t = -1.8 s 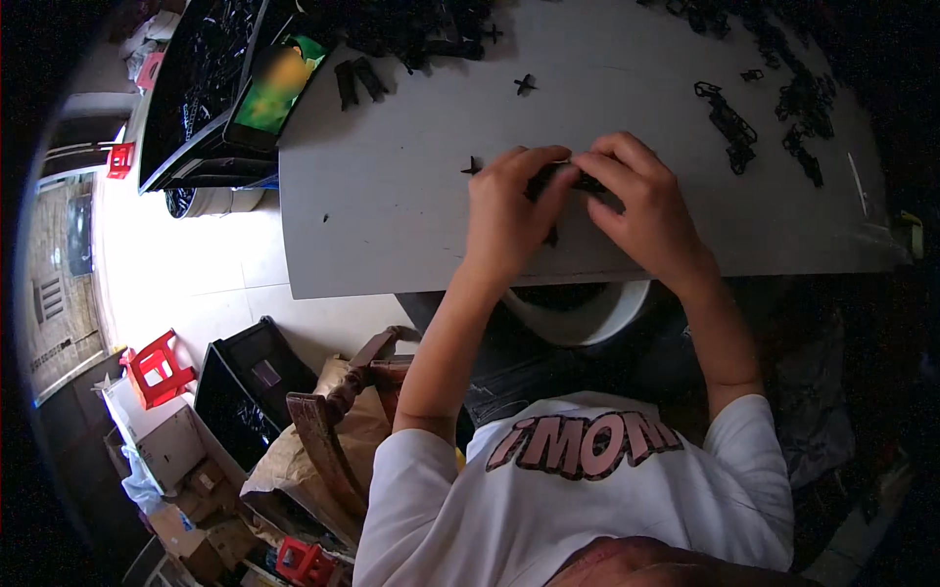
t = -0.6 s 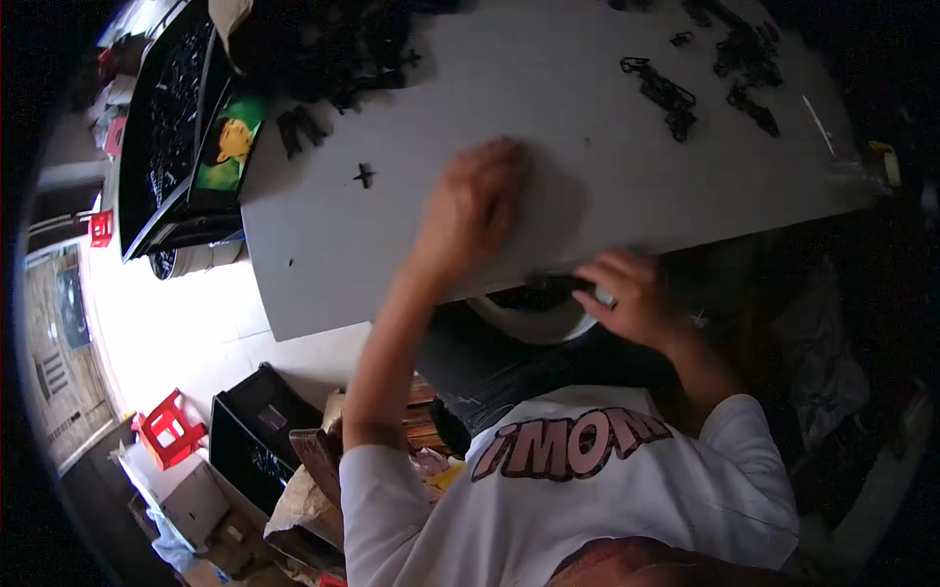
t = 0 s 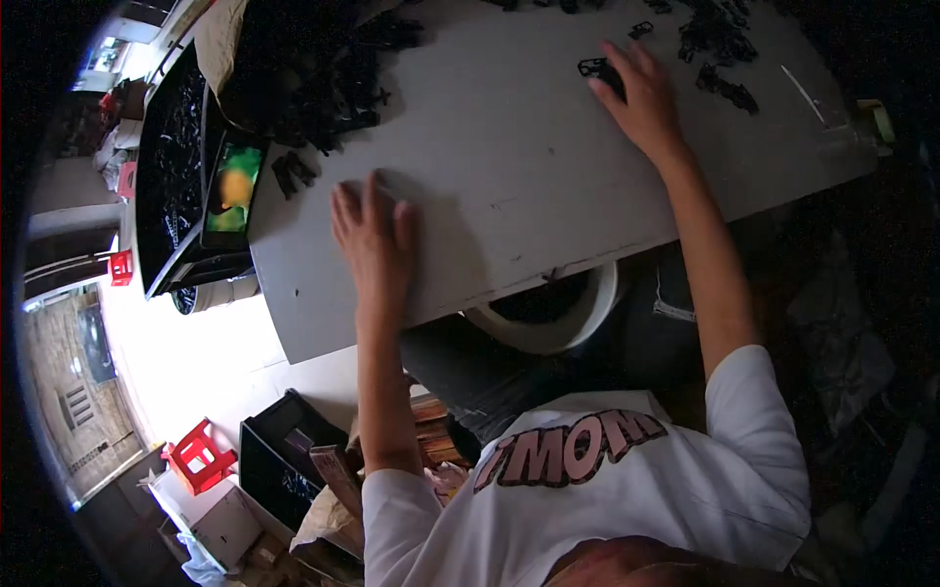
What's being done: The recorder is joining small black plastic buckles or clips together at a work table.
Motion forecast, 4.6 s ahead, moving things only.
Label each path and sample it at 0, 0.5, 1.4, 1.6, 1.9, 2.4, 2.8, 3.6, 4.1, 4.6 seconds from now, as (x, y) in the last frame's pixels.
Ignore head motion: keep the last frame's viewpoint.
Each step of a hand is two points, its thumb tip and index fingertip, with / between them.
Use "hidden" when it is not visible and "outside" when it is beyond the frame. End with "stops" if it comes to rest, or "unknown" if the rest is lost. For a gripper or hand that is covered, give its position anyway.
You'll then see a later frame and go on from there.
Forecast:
long black pronged clip: (301, 169) (301, 169) (301, 169) (286, 168) (342, 195) (387, 214) (387, 214) (456, 216) (483, 227) (482, 232)
black rectangular buckle frame: hidden hidden (511, 120) (500, 145) stops
left hand: (417, 208)/(389, 173) (558, 286)/(565, 241) (414, 197)/(413, 168) (304, 167)/(289, 153) (345, 192)/(340, 176) (532, 259)/(545, 238) (484, 259)/(496, 233) (460, 228)/(451, 185) (483, 233)/(472, 214) (481, 238)/(471, 221)
right hand: (603, 79)/(608, 52) (564, 15)/outside (500, 98)/(494, 58) (535, 69)/(525, 44) (584, 117)/(581, 103) (582, 105)/(577, 87) (609, 130)/(609, 111) (587, 120)/(595, 122) (624, 175)/(610, 159) (602, 208)/(594, 191)

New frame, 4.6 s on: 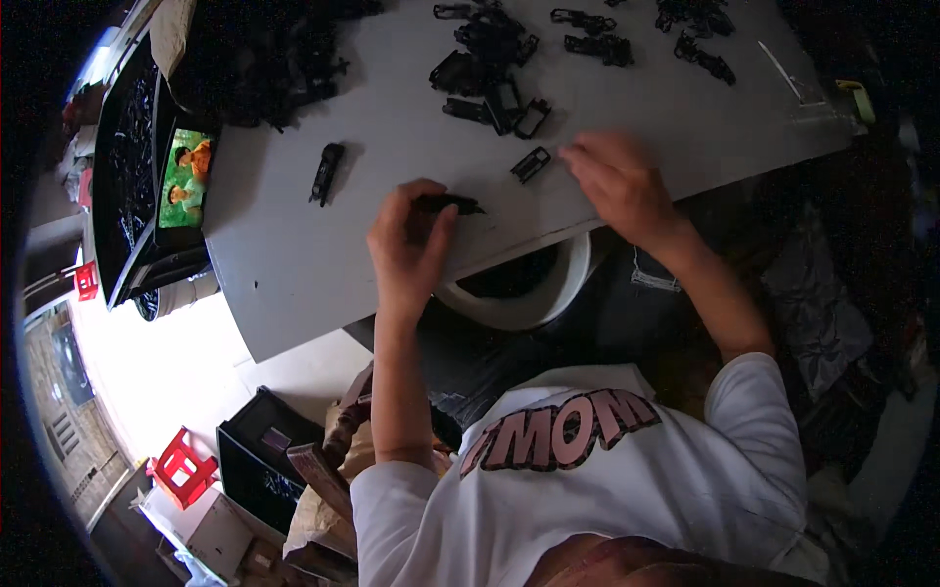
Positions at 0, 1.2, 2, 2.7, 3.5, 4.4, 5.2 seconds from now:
long black pronged clip: (448, 204) (460, 218) (465, 253) (498, 248) hidden hidden hidden
long black pronged clip: (326, 173) (326, 173) (326, 173) (326, 173) (326, 156) (456, 201) (431, 228)
black slotted buckle insert: (530, 163) (530, 163) (530, 163) (530, 163) (530, 163) (494, 196) hidden
black slotted buckle insert: hidden (545, 225) (545, 230) (527, 245) hidden hidden hidden
black rectangular buckle frame: (532, 119) (565, 107) (547, 228) (530, 244) hidden hidden hidden
black rectangular buckle frame: (498, 114) (498, 114) (498, 114) (498, 114) (513, 84) (493, 196) hidden
left hand: (447, 211)/(436, 193) (457, 227)/(451, 208) (455, 252)/(448, 238) (507, 259)/(497, 217) (319, 164)/(308, 149) (457, 197)/(453, 181) (413, 197)/(419, 193)
right hand: (577, 175)/(568, 157) (568, 127)/(562, 102) (562, 238)/(547, 213) (538, 256)/(533, 222) (519, 110)/(528, 99) (504, 207)/(491, 177) (538, 83)/(534, 69)

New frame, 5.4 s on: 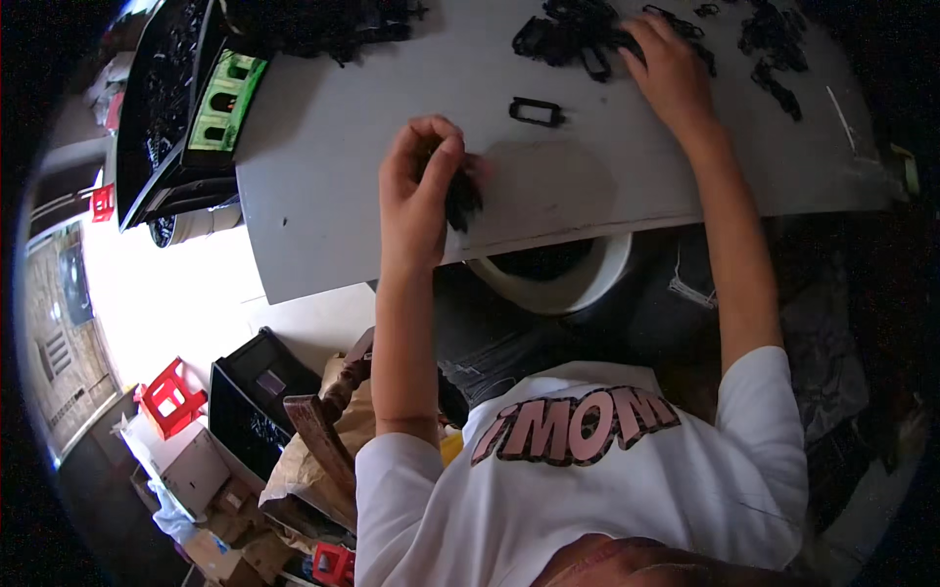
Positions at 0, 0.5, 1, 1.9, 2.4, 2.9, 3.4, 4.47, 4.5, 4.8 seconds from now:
black rectangular buckle frame: (536, 112) (536, 112) (531, 114) (591, 160) (553, 172) (554, 175) (568, 180) hidden hidden hidden
long black pronged clip: hidden hidden (406, 63) (512, 171) (508, 161) (511, 168) (526, 168) (554, 267) (554, 267) hidden
left hand: (449, 135)/(456, 138) (389, 41)/(377, 26) (415, 72)/(408, 35) (496, 159)/(495, 138) (516, 153)/(512, 138) (526, 152)/(520, 146) (539, 162)/(527, 145) (556, 279)/(556, 252) (558, 280)/(559, 254) (521, 200)/(533, 177)
right hand: (625, 46)/(623, 25) (639, 137)/(625, 121) (549, 120)/(529, 85) (599, 174)/(605, 146) (565, 185)/(557, 148) (575, 192)/(565, 154) (579, 190)/(569, 153) (609, 229)/(609, 207) (624, 190)/(624, 172) (671, 54)/(666, 32)

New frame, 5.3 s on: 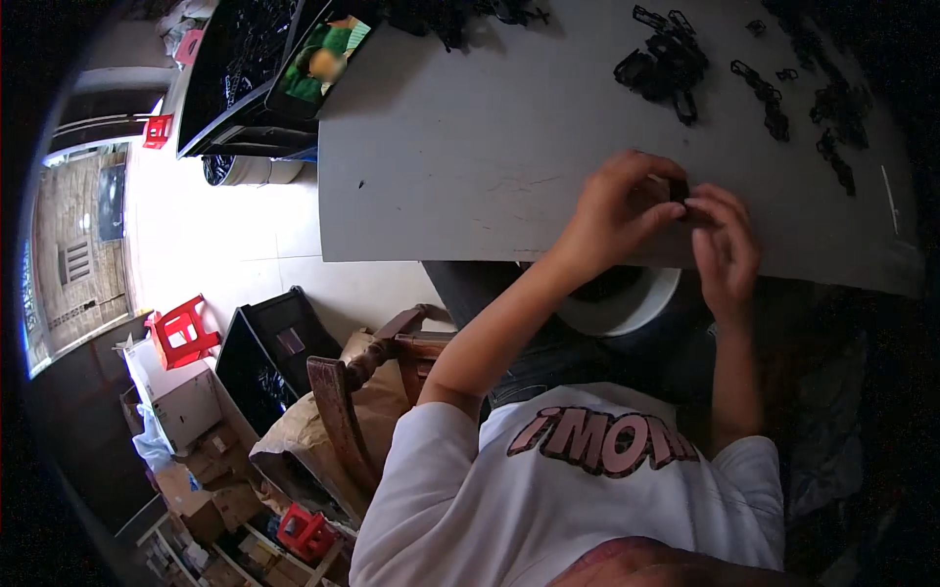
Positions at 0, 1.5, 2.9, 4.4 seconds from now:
black slotted buckle insert: (676, 192) (638, 163) (662, 154) (662, 154)
black slotted buckle insert: hidden (723, 198) (700, 198) (704, 205)
black rectangular buckle frame: hidden hidden (749, 149) (705, 208)
left hand: (673, 210)/(676, 173) (618, 169)/(627, 152) (542, 90)/(551, 50) (586, 137)/(604, 104)
right hand: (689, 223)/(691, 195) (701, 187)/(707, 170) (738, 161)/(749, 129) (703, 211)/(713, 185)

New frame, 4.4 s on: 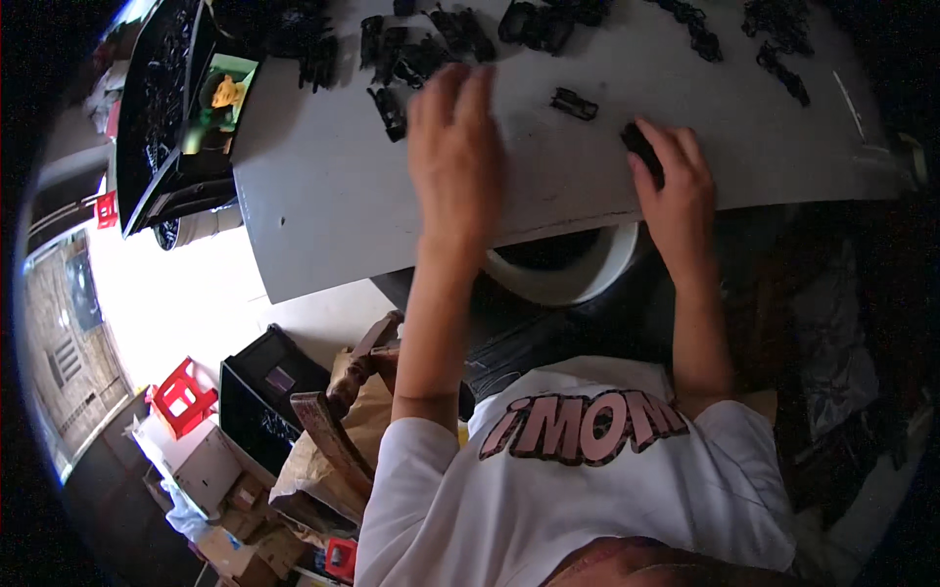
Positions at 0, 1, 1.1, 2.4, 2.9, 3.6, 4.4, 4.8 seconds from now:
black slotted buckle insert: (574, 103) (574, 103) (574, 103) (574, 103) (574, 103) (571, 100) (577, 92) (545, 149)
black slotted buckle insert: (640, 147) (549, 185) (550, 183) hidden hidden hidden hidden hidden
black rectangular buckle frame: (642, 150) (549, 185) (550, 183) (465, 172) hidden hidden hidden hidden
long black pronged clip: hidden hidden hidden hidden (409, 97) (522, 163) (525, 161) (508, 151)
left hand: (486, 109)/(495, 68) (510, 177)/(514, 162) (510, 177)/(515, 162) (433, 137)/(442, 135) (406, 68)/(385, 57) (507, 178)/(502, 138) (512, 176)/(503, 141) (508, 169)/(499, 135)
right hand: (641, 153)/(646, 123) (569, 203)/(553, 165) (571, 203)/(555, 164) (561, 100)/(570, 98) (594, 48)/(611, 55) (596, 115)/(588, 82) (584, 104)/(593, 82) (564, 156)/(555, 125)

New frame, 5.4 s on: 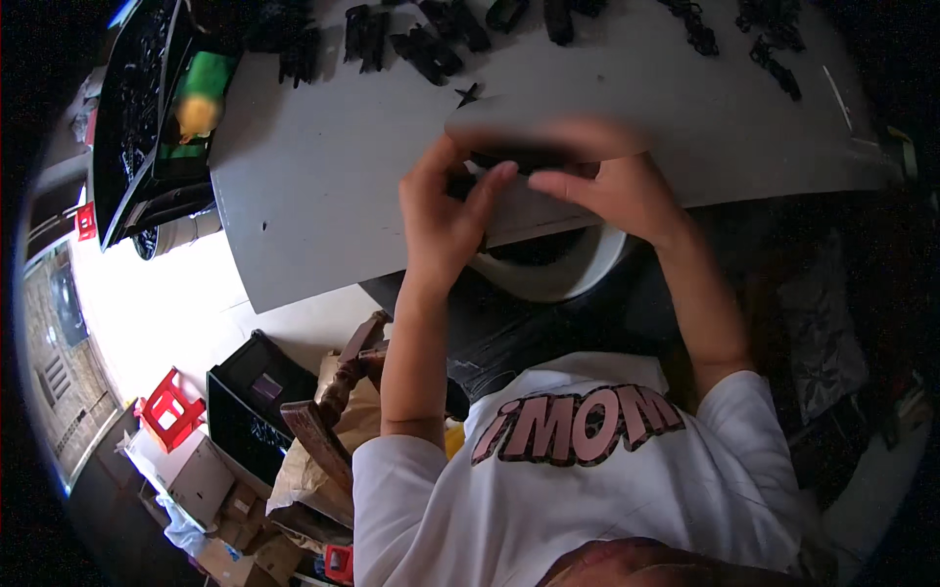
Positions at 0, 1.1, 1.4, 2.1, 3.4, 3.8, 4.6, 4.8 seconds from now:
black slotted buckle insert: hidden (616, 50) (581, 112) (581, 112) hidden hidden hidden hidden
black rectangular buckle frame: hidden hidden hidden (645, 98) (581, 153) (575, 144) (572, 146) (586, 161)
long black pronged clip: hidden hidden (389, 47) (527, 147) (520, 142) (526, 136) (519, 139) (534, 158)
left hand: (510, 169)/(500, 139) (421, 57)/(395, 53) (406, 53)/(386, 31) (514, 151)/(493, 125) (530, 145)/(518, 122) (546, 141)/(533, 118) (537, 154)/(534, 124) (548, 173)/(553, 145)
right hand: (543, 177)/(544, 144) (636, 65)/(638, 54) (577, 66)/(588, 58) (646, 117)/(659, 103) (573, 159)/(568, 131) (566, 151)/(560, 121) (561, 163)/(559, 138) (576, 177)/(576, 159)

